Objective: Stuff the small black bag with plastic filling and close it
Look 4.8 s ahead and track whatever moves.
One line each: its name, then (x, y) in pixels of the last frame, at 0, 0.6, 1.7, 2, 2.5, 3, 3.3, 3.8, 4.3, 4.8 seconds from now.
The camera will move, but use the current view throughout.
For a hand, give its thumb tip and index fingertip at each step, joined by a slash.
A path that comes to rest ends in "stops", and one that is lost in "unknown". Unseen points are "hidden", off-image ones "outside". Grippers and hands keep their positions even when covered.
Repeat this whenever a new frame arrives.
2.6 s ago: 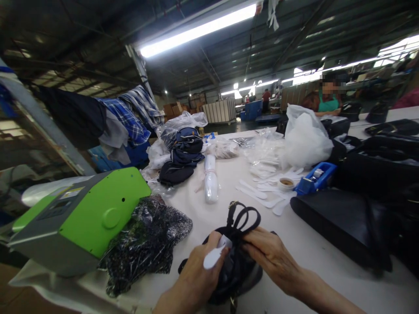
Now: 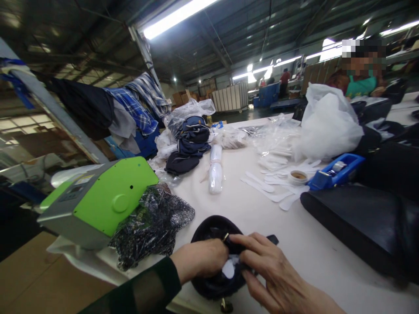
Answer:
small black handbag: (221, 262) (220, 262) (222, 251) (220, 254) (213, 258) (206, 261) (216, 255) (215, 256) (219, 255) (218, 255)
right hand: (249, 271)/(244, 277) (240, 266)/(242, 281) (239, 248)/(239, 258) (235, 240)/(232, 243) (231, 236)/(223, 232) (205, 248)/(193, 245) (203, 245)/(195, 244) (203, 250)/(200, 254) (208, 246)/(205, 253) (208, 242)/(205, 247)

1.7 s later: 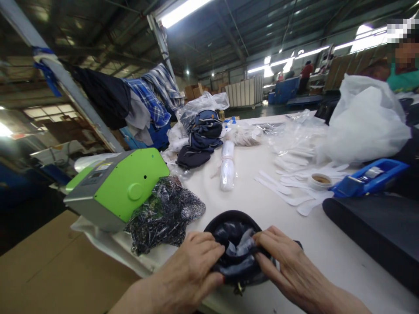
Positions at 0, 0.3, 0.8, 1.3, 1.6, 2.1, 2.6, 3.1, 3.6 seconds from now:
small black handbag: (238, 251) (236, 254) (228, 257) (221, 259) (231, 254) (229, 255) (234, 254) stops
left hand: (221, 276)/(226, 259) (239, 310)/(232, 257) (190, 240)/(198, 234) (197, 239)/(199, 241) (209, 246)/(200, 241) (202, 256)/(201, 246) (211, 232)/(212, 232) (204, 230)/(209, 231) (231, 284)/(224, 261)
right hand: (257, 250)/(257, 261) (253, 242)/(249, 244) (248, 236)/(239, 231) (222, 247)/(208, 241) (217, 242)/(208, 240) (217, 247)/(214, 251) (221, 243)/(217, 249) (221, 239)/(217, 244) (245, 234)/(238, 234)

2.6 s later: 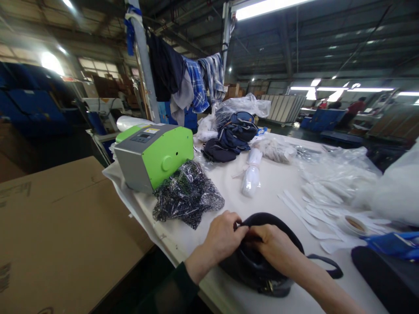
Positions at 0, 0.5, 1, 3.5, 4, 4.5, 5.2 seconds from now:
small black handbag: (263, 258) (261, 257) (268, 257) (279, 238) (282, 257) (281, 259) (284, 262)
left hand: (242, 228)/(242, 229) (239, 224)/(240, 226) (258, 285)/(253, 260) unknown
right hand: (251, 243)/(244, 246) (248, 239)/(241, 241) (289, 245)/(279, 242) (326, 244)/(315, 233) (345, 245)/(332, 245) (349, 237)/(348, 251) (344, 231)/(330, 225)

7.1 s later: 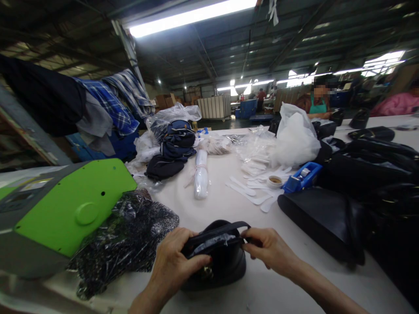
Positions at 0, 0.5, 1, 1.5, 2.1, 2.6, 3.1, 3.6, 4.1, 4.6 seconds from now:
small black handbag: (216, 257) (215, 257) (214, 257) (214, 259) (214, 259) (214, 261) (214, 260) (213, 263) (209, 264) (200, 269)
left hand: (204, 253)/(199, 243) (202, 259)/(225, 238) (218, 269)/(227, 242) (217, 258)/(223, 245) (215, 257)/(219, 238) (220, 263)/(225, 239) (222, 267)/(221, 246) (214, 286)/(226, 224) (215, 264)/(222, 246) (194, 245)/(203, 240)
right hand: (245, 246)/(239, 247) (245, 242)/(246, 246) (244, 241)/(243, 244) (244, 239)/(243, 244) (229, 233)/(223, 237) (235, 232)/(233, 237) (231, 230)/(229, 239) (233, 234)/(227, 234) (228, 238)/(222, 243) (216, 237)/(209, 244)

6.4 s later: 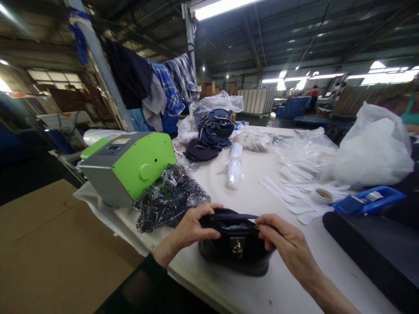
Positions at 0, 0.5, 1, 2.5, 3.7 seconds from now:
small black handbag: (236, 243) (231, 246) (226, 246) (247, 231) (243, 239)
left hand: (221, 237)/(212, 224) (219, 232)/(218, 222) (218, 236)/(219, 210) unknown
right hand: (261, 225)/(256, 226) (234, 221)/(231, 223) (226, 219)/(224, 220) (204, 245)/(202, 236) (273, 224)/(269, 212)

